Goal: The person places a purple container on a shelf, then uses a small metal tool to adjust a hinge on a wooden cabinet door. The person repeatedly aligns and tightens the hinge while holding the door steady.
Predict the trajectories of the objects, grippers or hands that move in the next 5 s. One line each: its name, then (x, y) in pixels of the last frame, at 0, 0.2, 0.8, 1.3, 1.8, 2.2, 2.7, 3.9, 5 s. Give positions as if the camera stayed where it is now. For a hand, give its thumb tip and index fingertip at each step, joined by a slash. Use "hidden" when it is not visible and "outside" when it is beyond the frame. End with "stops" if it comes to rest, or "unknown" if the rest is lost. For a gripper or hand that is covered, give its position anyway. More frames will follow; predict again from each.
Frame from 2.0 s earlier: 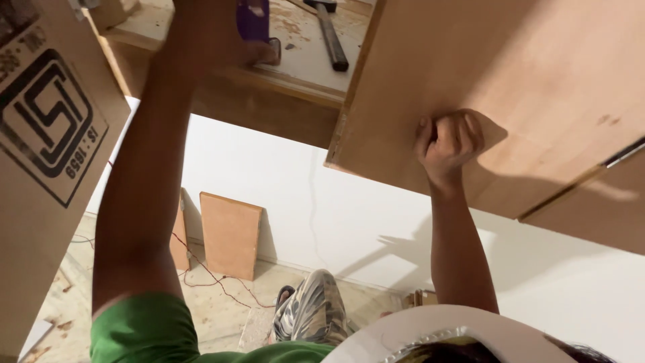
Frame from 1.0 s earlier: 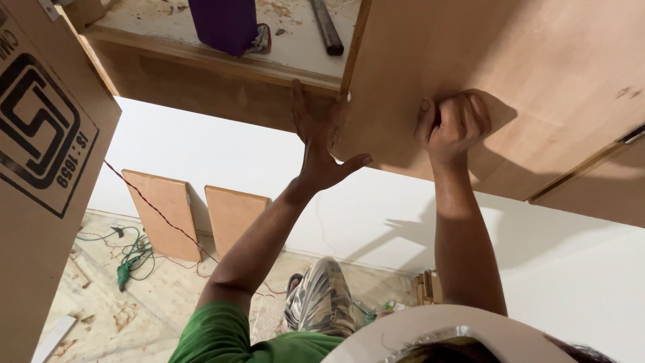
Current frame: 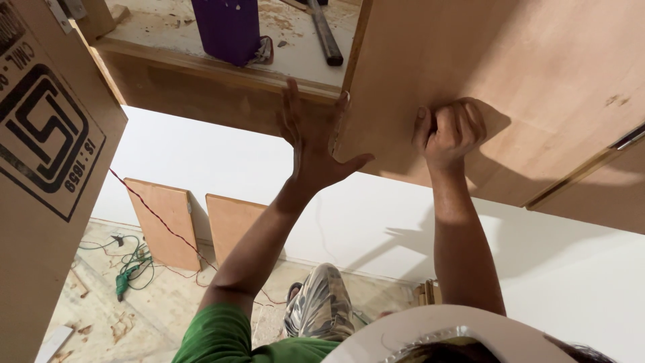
left hand: (374, 155)/(346, 96) (375, 155)/(344, 96) (373, 150)/(345, 91) (370, 157)/(342, 133) (366, 139)/(351, 90) (351, 142)/(354, 81) (341, 144)/(354, 89) (367, 157)/(328, 124) (324, 118)/(310, 57)

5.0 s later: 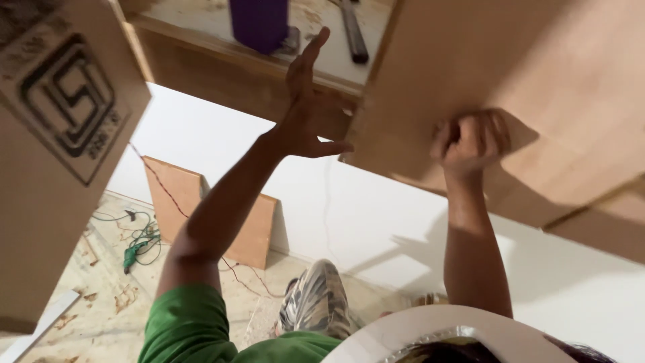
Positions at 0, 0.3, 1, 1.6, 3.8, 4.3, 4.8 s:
plain wooden cabinet door: (509, 96) (511, 88) (503, 95) (483, 103) (507, 103) (510, 107) (512, 101)
left hand: (340, 116)/(332, 54) (297, 62)/outside (294, 63)/outside (281, 84)/(249, 29) unknown

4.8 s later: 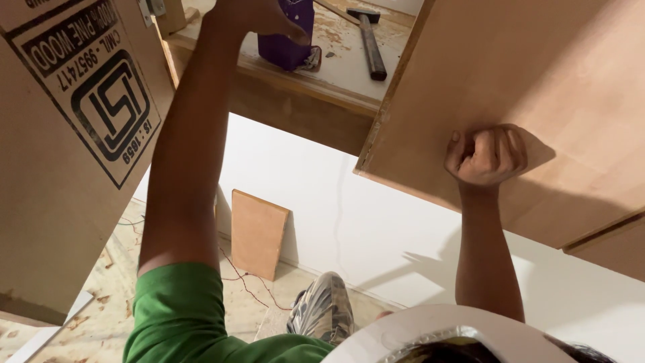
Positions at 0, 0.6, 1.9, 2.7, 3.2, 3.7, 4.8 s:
plain wooden cabinet door: (526, 111) (518, 115) (489, 131) (475, 129) (463, 130) hidden (456, 133)
right hand: (457, 127)/(476, 149) (459, 125)/(476, 146) (467, 126)/(483, 147) (471, 126)/(487, 147) (475, 128)/(490, 145) unknown

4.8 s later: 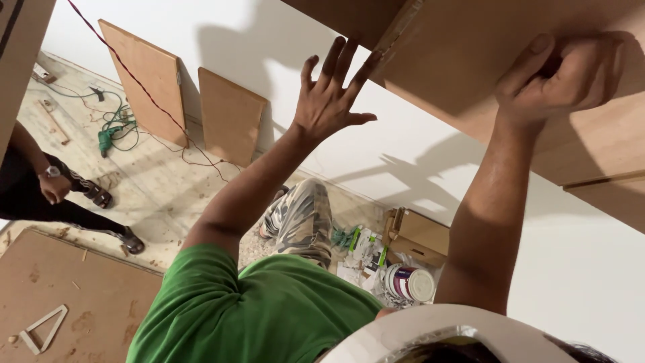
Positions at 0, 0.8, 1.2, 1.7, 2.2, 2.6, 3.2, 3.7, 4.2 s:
plain wooden cabinet door: (524, 55) (504, 38) (504, 41) (518, 50) (542, 50) (542, 53) (534, 60) (528, 59) (527, 60)
left hand: (373, 123)/(373, 57) (372, 107)/(372, 52) (373, 110)/(374, 50) (367, 120)/(375, 59) (394, 107)/(393, 36) (356, 62)/(394, 34) (366, 81)/(393, 47) (375, 104)/(396, 44) (402, 130)/(395, 49)
right hand: (550, 33)/(553, 68) (552, 18)/(553, 51) (550, 20)/(553, 57) (553, 22)/(551, 55) (550, 21)/(549, 54) (553, 24)/(551, 61) (551, 21)/(550, 54) (549, 27)/(548, 59) (555, 30)/(555, 64)

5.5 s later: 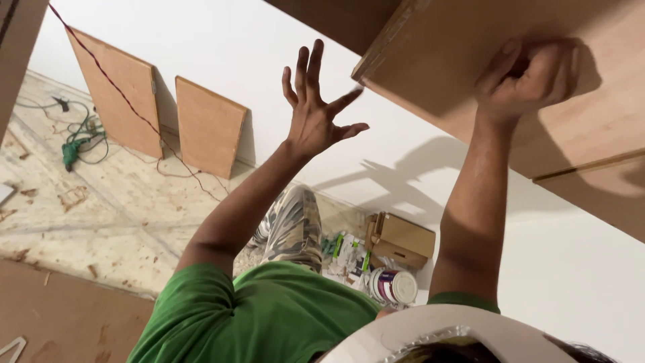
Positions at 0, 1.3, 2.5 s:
plain wooden cabinet door: (509, 61) (500, 58) (522, 85)
left hand: (369, 128)/(367, 77) (379, 126)/(380, 53) (353, 164)/(354, 119)
right hand: (519, 36)/(522, 67) (507, 45)/(514, 75) (514, 106)/(519, 111)

